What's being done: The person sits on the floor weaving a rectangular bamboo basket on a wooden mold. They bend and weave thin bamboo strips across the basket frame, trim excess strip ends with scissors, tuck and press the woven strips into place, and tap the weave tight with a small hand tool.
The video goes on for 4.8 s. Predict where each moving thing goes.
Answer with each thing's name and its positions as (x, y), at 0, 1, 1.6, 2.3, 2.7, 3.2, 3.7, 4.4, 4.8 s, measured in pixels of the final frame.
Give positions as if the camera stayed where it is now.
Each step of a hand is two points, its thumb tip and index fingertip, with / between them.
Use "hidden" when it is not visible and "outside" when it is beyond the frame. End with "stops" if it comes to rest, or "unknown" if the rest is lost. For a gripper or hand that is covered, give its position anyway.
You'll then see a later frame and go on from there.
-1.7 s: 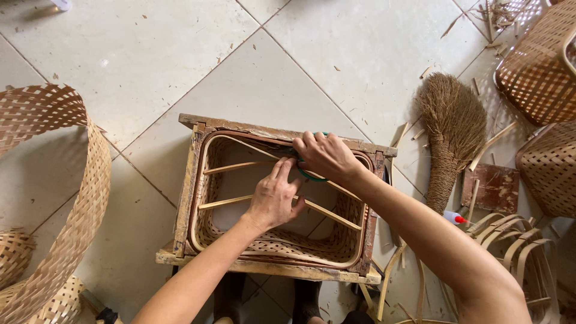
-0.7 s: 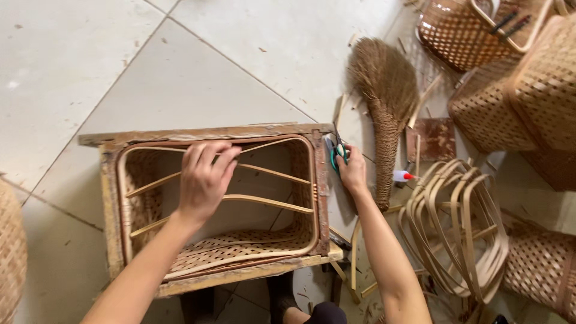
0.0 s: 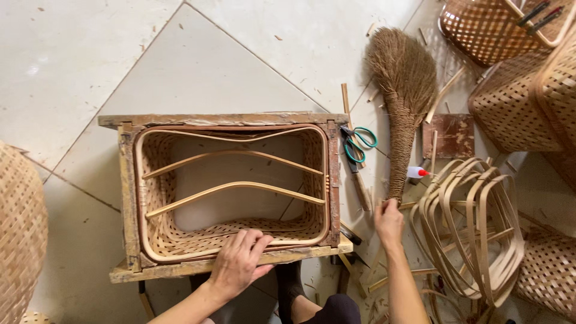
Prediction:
short bamboo strip: hidden (294, 209) (296, 204) (297, 205) (300, 184) stops
short bamboo strip: hidden hidden hidden hidden hidden (386, 224) (304, 199) (277, 184) (382, 214)
left hand: (268, 267)/(267, 237) (268, 268)/(268, 244) (263, 138)/(266, 124) (269, 128)/(263, 126) (255, 217)/(254, 203) (248, 268)/(247, 244) (248, 263)/(241, 242) (236, 252)/(236, 237) (209, 226)/(211, 216)
right hand: (377, 199)/(383, 204) (297, 134)/(294, 140) (284, 127)/(291, 135) (283, 133)/(288, 131) (353, 160)/(354, 149) (380, 211)/(384, 208) (323, 141)/(313, 128) (294, 129)/(287, 132) (376, 162)/(371, 167)

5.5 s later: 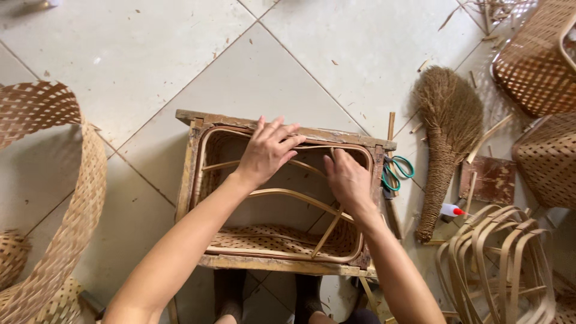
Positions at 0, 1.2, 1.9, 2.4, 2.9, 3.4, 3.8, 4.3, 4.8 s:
wooden-handled knife: (392, 211) (405, 213) (303, 257) (306, 266) (336, 301) (345, 303) (305, 273) (307, 258) (307, 255)
left hand: (294, 155)/(303, 138) (258, 257)/(258, 245) (262, 251)/(260, 241) (263, 252)/(262, 243) (271, 248)/(275, 241) (273, 250)/(276, 243) (232, 249)/(234, 239) stops
right hand: (329, 155)/(338, 154) (407, 220)/(410, 213) (302, 262)/(295, 241) (299, 272)/(294, 244) (299, 278)/(294, 251) (300, 280)/(295, 249) (268, 267)/(256, 240) (263, 256)/(255, 240) (261, 260)/(254, 241)

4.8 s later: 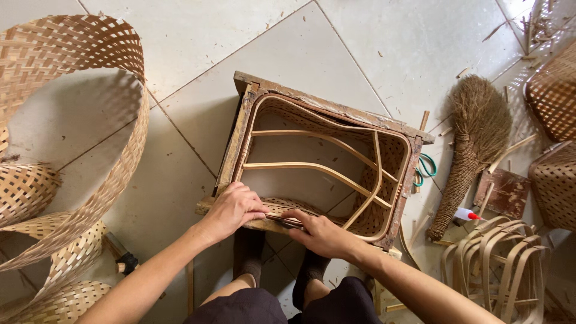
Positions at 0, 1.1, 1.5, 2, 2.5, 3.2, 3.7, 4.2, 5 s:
wooden-handled knife: (331, 236) (402, 261) (411, 245) stops
short bamboo strip: (423, 129) (423, 129) (423, 129) (423, 129) (423, 129) (423, 129) (423, 129) (487, 131) (358, 183)
left hand: (264, 219)/(265, 210) (276, 219)/(279, 214) (296, 218)/(289, 219) (296, 211)/(282, 223) (291, 247)/(292, 224) (290, 252)/(298, 231) (286, 257)/(293, 235) (291, 253)/(298, 232) (298, 247)/(298, 230)
right hand: (289, 233)/(282, 215) (397, 222)/(391, 212) (409, 228)/(414, 221) (317, 238)/(311, 224) (315, 244)/(310, 226) (407, 187)/(400, 184) (430, 164)/(437, 159) (500, 104)/(482, 100) (378, 124)/(363, 128)

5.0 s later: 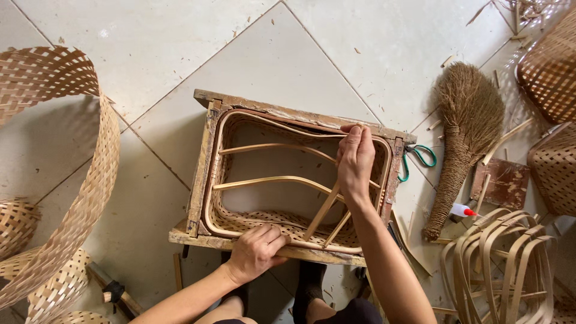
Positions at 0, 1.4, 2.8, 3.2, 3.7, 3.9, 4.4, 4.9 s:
short bamboo strip: (406, 245) (406, 245) (406, 245) (406, 245) (407, 243) (431, 216) (310, 193) (312, 193)
left hand: (284, 260)/(283, 242) (310, 189)/(309, 175) (308, 134)/(311, 126) (304, 134)/(307, 128) (304, 136)/(305, 131) (305, 133)/(304, 130) (310, 131)/(310, 126) (311, 130)/(313, 125)
right hand: (354, 127)/(340, 132) (337, 141)/(335, 146) (320, 136)/(330, 112) (314, 134)/(321, 112) (394, 219)/(399, 217) (421, 192)/(420, 187) (329, 130)/(319, 133) (312, 136)/(313, 133)

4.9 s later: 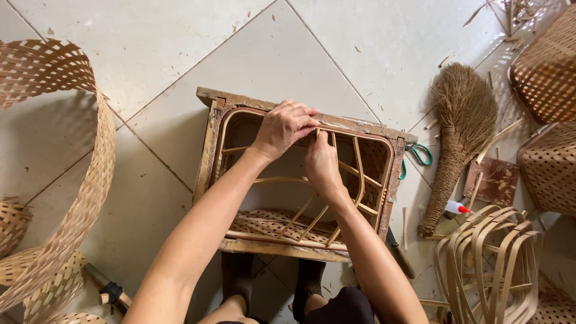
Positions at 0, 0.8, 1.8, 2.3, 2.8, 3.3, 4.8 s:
short bamboo strip: (314, 193) (316, 193) (314, 179) (314, 179) (314, 179) (314, 179) (299, 178)
short bamboo strip: hidden hidden (357, 203) (281, 183) (287, 185) (286, 183) (288, 170)
left hand: (312, 130)/(315, 124) (297, 129)/(306, 128) (267, 117)/(269, 114) (269, 116)/(272, 112) (270, 115)/(270, 111) (269, 116)/(269, 112) (274, 113)/(275, 108)
right hand: (313, 135)/(314, 132) (337, 170)/(336, 146) (396, 145)/(372, 147) (292, 123)/(285, 128) (277, 126)/(284, 132) (273, 132)/(279, 134) (294, 129)/(302, 131)

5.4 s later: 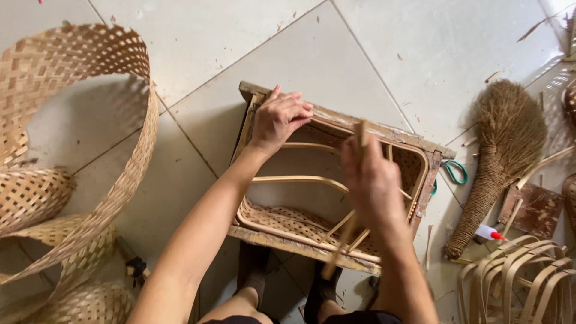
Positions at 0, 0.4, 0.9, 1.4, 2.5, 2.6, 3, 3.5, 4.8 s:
short bamboo strip: (356, 205) (372, 208) (464, 249) (430, 251) (436, 250) stops
short bamboo strip: (356, 210) (363, 202) (466, 250) (431, 251) (439, 258) (434, 252) stops
short bamboo strip: (356, 205) (375, 210) (462, 248) (429, 251) (435, 248) stops
left hand: (308, 119)/(308, 116) (307, 119)/(306, 115) (306, 150)/(312, 137) (277, 241)/(279, 232) (265, 247)/(269, 232) (266, 245)/(269, 230) (253, 219)/(260, 209) (251, 199)/(259, 192) (300, 233)/(297, 211)
right hand: (349, 140)/(352, 145) (363, 148)/(370, 151) (468, 192)/(467, 197) (420, 233)/(428, 232) (408, 249)/(417, 242) (406, 247)/(414, 240) (424, 250)/(427, 243) (402, 250)/(410, 238) (320, 242)/(319, 227)

